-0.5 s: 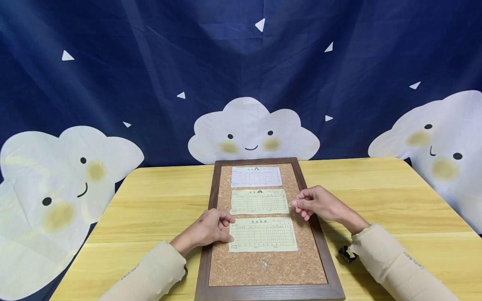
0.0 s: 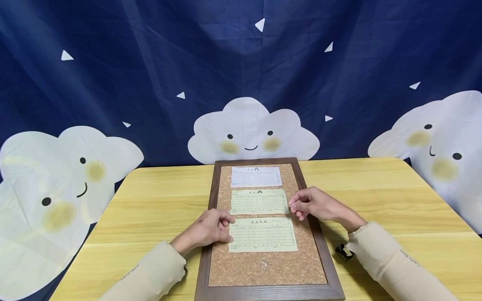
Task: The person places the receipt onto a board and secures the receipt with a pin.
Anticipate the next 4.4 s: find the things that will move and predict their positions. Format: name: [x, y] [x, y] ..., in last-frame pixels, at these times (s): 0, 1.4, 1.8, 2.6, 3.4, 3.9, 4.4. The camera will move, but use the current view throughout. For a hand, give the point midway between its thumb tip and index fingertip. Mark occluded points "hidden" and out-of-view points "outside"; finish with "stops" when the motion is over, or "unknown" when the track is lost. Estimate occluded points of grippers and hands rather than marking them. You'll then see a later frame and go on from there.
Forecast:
clear push pin: [290, 208] [277, 209] [272, 209] [260, 211] [255, 217] stops
right hand: [291, 209] [278, 208] [273, 208] [262, 213] [256, 219] stops

